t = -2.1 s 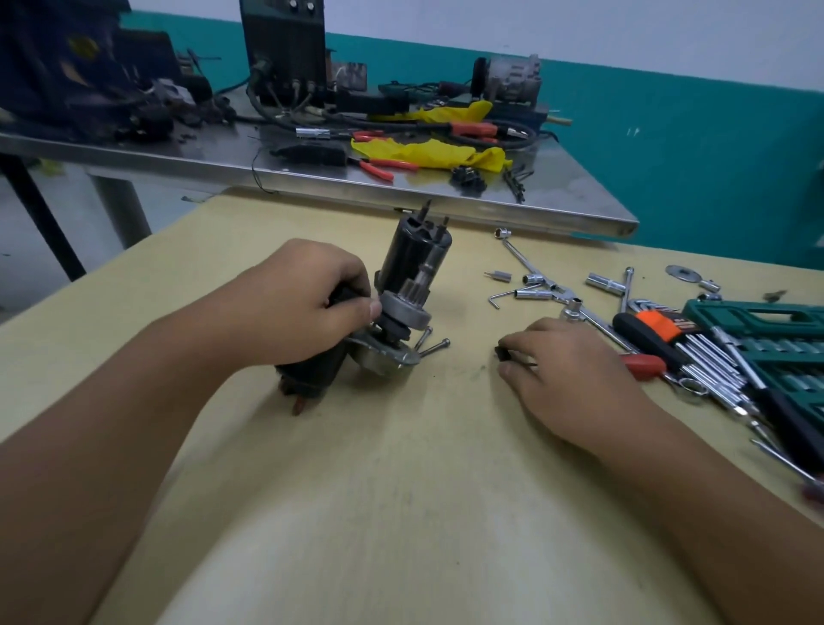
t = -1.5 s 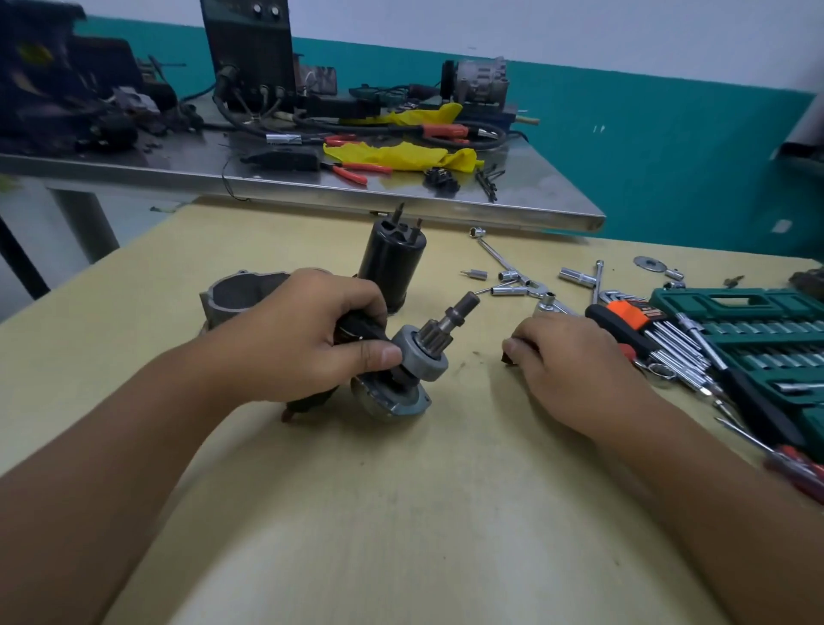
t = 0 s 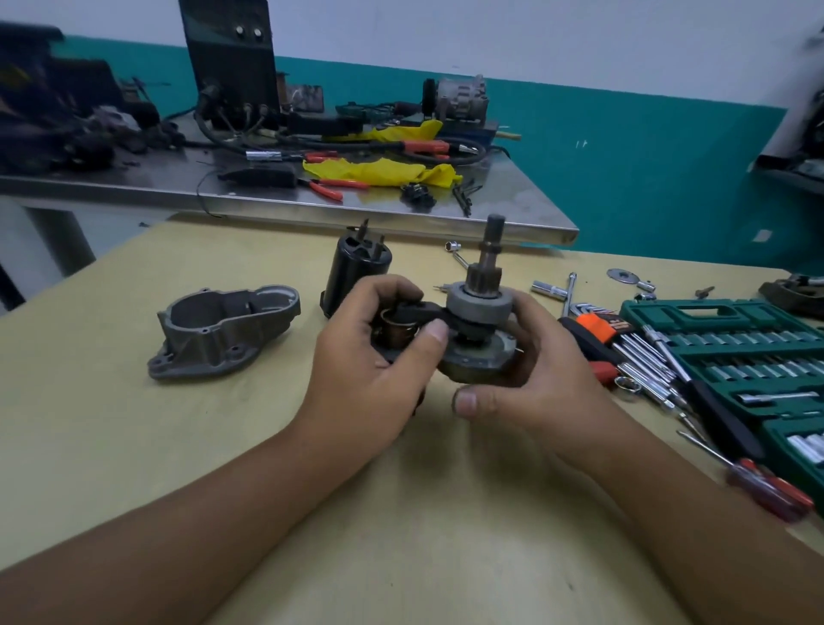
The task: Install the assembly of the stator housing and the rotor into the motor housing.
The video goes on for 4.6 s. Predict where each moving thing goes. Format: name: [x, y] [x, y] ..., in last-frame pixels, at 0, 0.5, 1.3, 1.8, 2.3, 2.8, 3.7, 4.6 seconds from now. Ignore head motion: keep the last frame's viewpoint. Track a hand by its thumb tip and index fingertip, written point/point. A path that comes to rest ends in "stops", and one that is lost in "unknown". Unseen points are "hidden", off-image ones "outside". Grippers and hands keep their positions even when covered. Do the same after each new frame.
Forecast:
starter drive assembly with pinion and solenoid: [451, 341] [457, 344] [445, 349] [452, 354] [444, 365] [478, 349] [538, 313] [521, 283]
black cylindrical stator housing with rotor: [354, 271] [354, 271] [354, 271] [354, 271] [363, 271] [321, 286] [466, 375] [471, 361]
gray cast metal motor housing: [221, 332] [221, 332] [260, 254] [287, 315] [247, 319] stops
left hand: [436, 331]/[424, 303] [349, 284]/[329, 245] [252, 214]/[287, 246] [341, 277]/[291, 230] [396, 285]/[363, 227] [245, 194]/[322, 236] [440, 328]/[445, 339] [474, 348]/[434, 333]
right hand: [454, 410]/[462, 305] [444, 379]/[477, 300] [441, 389]/[466, 305] [451, 384]/[466, 304] [438, 425]/[460, 312] [502, 327]/[488, 336] [571, 285]/[545, 296] [546, 292]/[548, 290]

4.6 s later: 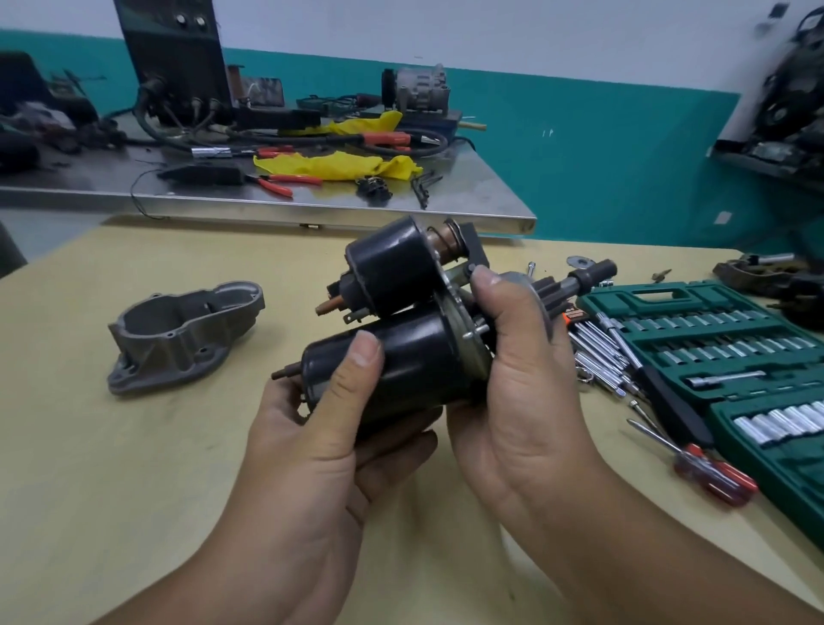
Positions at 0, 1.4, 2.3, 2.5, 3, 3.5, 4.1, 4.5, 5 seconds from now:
starter drive assembly with pinion and solenoid: [451, 277] [430, 355] [421, 366] [418, 370] [428, 358] [421, 369] [378, 355] [366, 368] [338, 380]
black cylindrical stator housing with rotor: [393, 365] [287, 353] [376, 340] [482, 274] [571, 290] [571, 288] [502, 330] [499, 333] [470, 346]
left hand: [382, 352]/[362, 335] [276, 332]/[341, 317] [350, 319]/[399, 312] [392, 278]/[405, 289] [459, 295]/[401, 337] [392, 384]/[431, 343] [377, 401]/[356, 356] [381, 357]/[348, 307] [349, 363]/[330, 324]
right hand: [471, 285]/[481, 283] [423, 312]/[415, 329] [351, 455]/[360, 288] [488, 311]/[479, 236] [551, 259]/[559, 247] [549, 253]/[561, 248] [492, 293]/[484, 281] [484, 311]/[486, 281] [453, 334]/[467, 284]

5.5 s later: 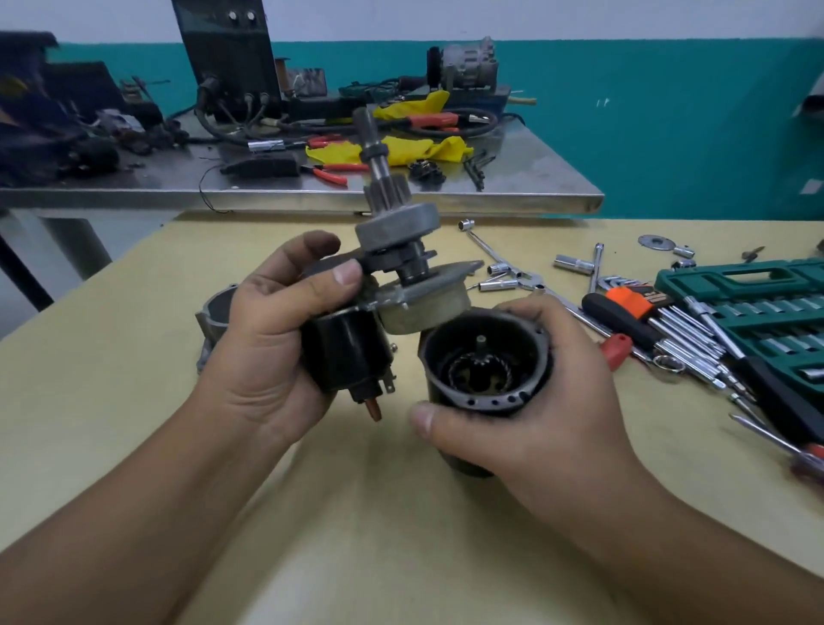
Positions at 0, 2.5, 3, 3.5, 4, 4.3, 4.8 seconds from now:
starter drive assembly with pinion and solenoid: [384, 290] [422, 374] [440, 369] [448, 365] [442, 344] [486, 320] [489, 333]
black cylindrical stator housing with rotor: [483, 380] [541, 402] [545, 394] [541, 394] [498, 439] [508, 428] [511, 427]
left hand: [353, 278]/[338, 245] [489, 490]/[486, 296] [479, 448]/[454, 286] [502, 442]/[472, 313] [490, 408]/[459, 234] [494, 389]/[467, 259] [494, 404]/[477, 270]
right hand: [411, 436]/[472, 332] [453, 450]/[467, 369] [468, 444]/[476, 377] [466, 435]/[480, 373] [445, 407]/[455, 330] [487, 368]/[524, 287] [545, 335]/[531, 286]

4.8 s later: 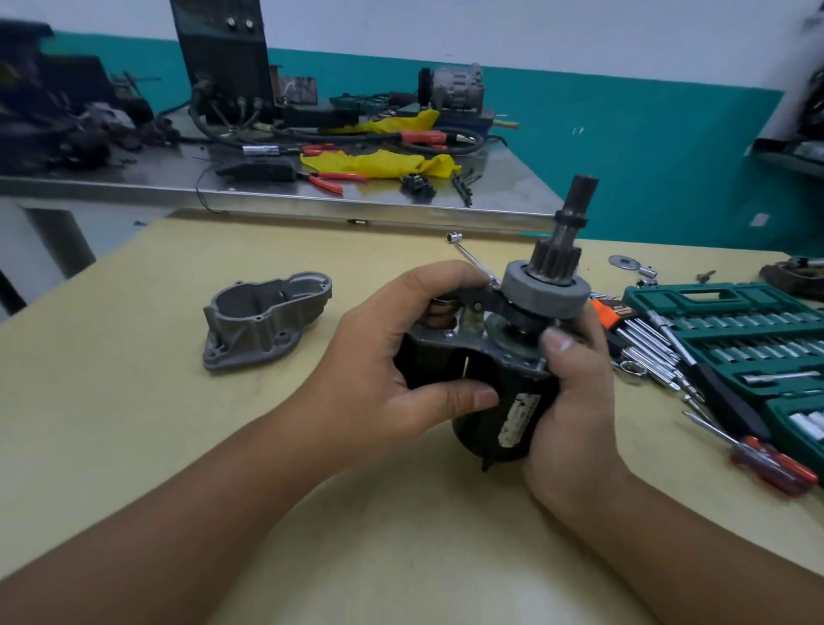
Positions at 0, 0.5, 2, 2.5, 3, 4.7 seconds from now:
starter drive assembly with pinion and solenoid: [496, 325] [486, 308] [457, 319] [458, 326] [429, 347] [438, 351]
black cylindrical stator housing with rotor: [505, 410] [507, 384] [499, 388] [499, 391] [499, 391] [510, 390]
gray cast metal motor housing: [263, 322] [284, 306] [465, 150] [464, 189] [558, 222] [555, 276]
left hand: [490, 391]/[480, 276] [310, 349]/[284, 285] [404, 140]/[413, 165] [438, 139]/[448, 143] [453, 234]/[516, 150] [591, 278]/[584, 239]
right hand: [535, 333]/[523, 291] [533, 327]/[531, 282] [517, 313]/[500, 287] [516, 319]/[502, 292] [518, 315]/[513, 263] [524, 327]/[567, 266]

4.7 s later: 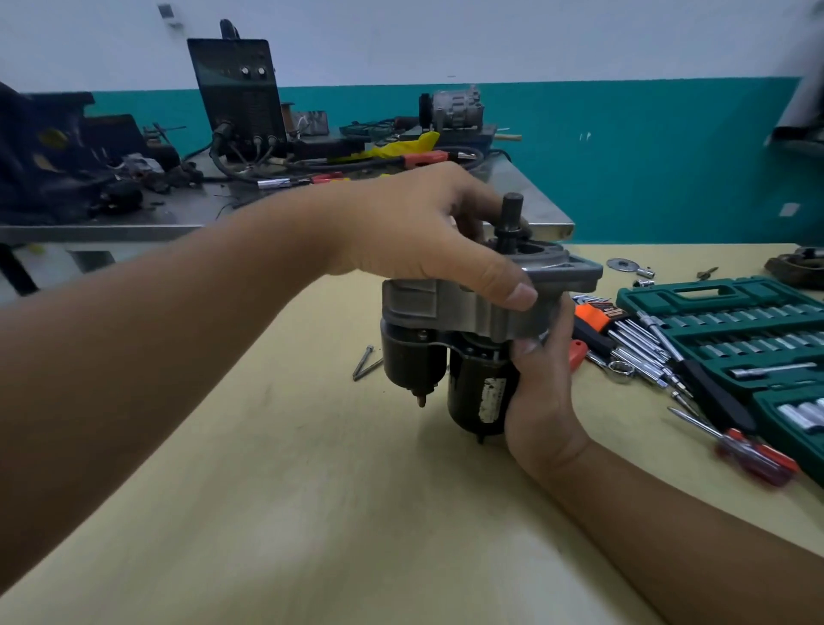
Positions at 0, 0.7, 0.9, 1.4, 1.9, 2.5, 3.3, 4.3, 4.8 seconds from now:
starter drive assembly with pinion and solenoid: [416, 358] [403, 367] [403, 367] [403, 378] [417, 387] [450, 399] [445, 379] [436, 398] [430, 390]
black cylindrical stator housing with rotor: [483, 390] [481, 387] [481, 389] [479, 391] [486, 393] [519, 399] [501, 390] [495, 399] [495, 397]
gray cast metal motor housing: [489, 286] [482, 293] [483, 297] [480, 293] [482, 299] [499, 306] [509, 295] [496, 307] [498, 302]
left hand: [527, 285]/[536, 250] [468, 353]/[509, 245] [465, 348]/[514, 247] [481, 359]/[510, 235] [444, 347]/[424, 252] [467, 368]/[448, 275] [460, 318]/[438, 266] [499, 357]/[435, 250] [490, 336]/[454, 241]
right hand: [495, 333]/[525, 275] [437, 369]/[462, 311] [441, 370]/[462, 312] [440, 369]/[459, 315] [451, 379]/[462, 313] [487, 395]/[482, 327] [478, 375]/[466, 317] [477, 394]/[455, 336] [477, 393]/[459, 342]

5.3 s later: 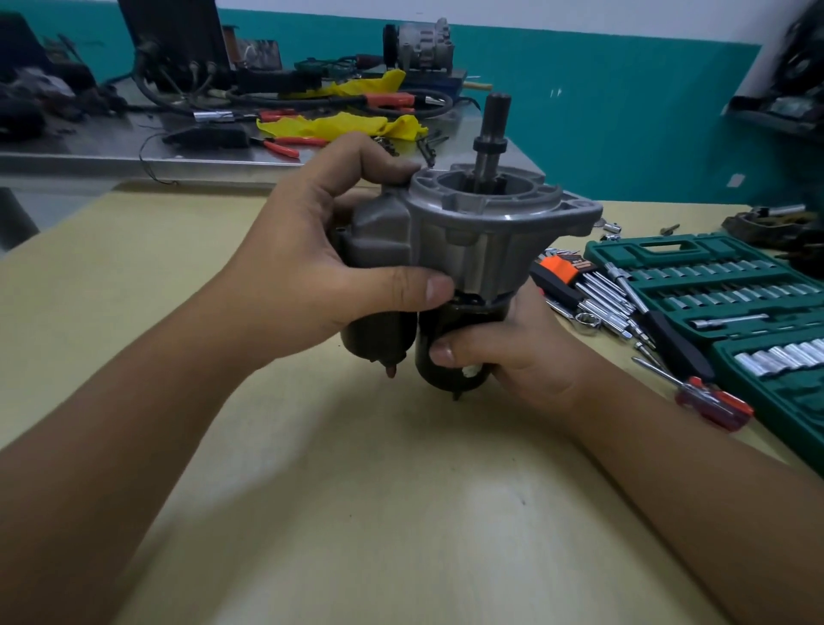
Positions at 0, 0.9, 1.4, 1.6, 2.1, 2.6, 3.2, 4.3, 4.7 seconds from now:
starter drive assembly with pinion and solenoid: [381, 335] [375, 345] [384, 344] [383, 340] [384, 338] [397, 354] [381, 331] [501, 298] [476, 300]
black cylindrical stator housing with rotor: [457, 345] [454, 348] [460, 350] [459, 347] [460, 352] [471, 352] [443, 323] [411, 318] [408, 316]
gray cast metal motor housing: [463, 232] [444, 225] [461, 227] [462, 223] [465, 231] [469, 242] [439, 217] [440, 218] [423, 212]
left hand: [446, 285]/[413, 185] [408, 282]/[363, 187] [416, 286]/[394, 180] [420, 274]/[402, 173] [371, 212]/[402, 176] [385, 231]/[429, 242] [381, 199]/[420, 223] [422, 252]/[391, 161] [429, 242]/[367, 154]
right hand: [434, 350]/[411, 278] [426, 354]/[401, 284] [433, 350]/[417, 297] [434, 348]/[416, 281] [443, 345]/[423, 288] [458, 351]/[423, 284] [418, 322]/[477, 222] [450, 313]/[459, 246] [504, 212]/[500, 172]

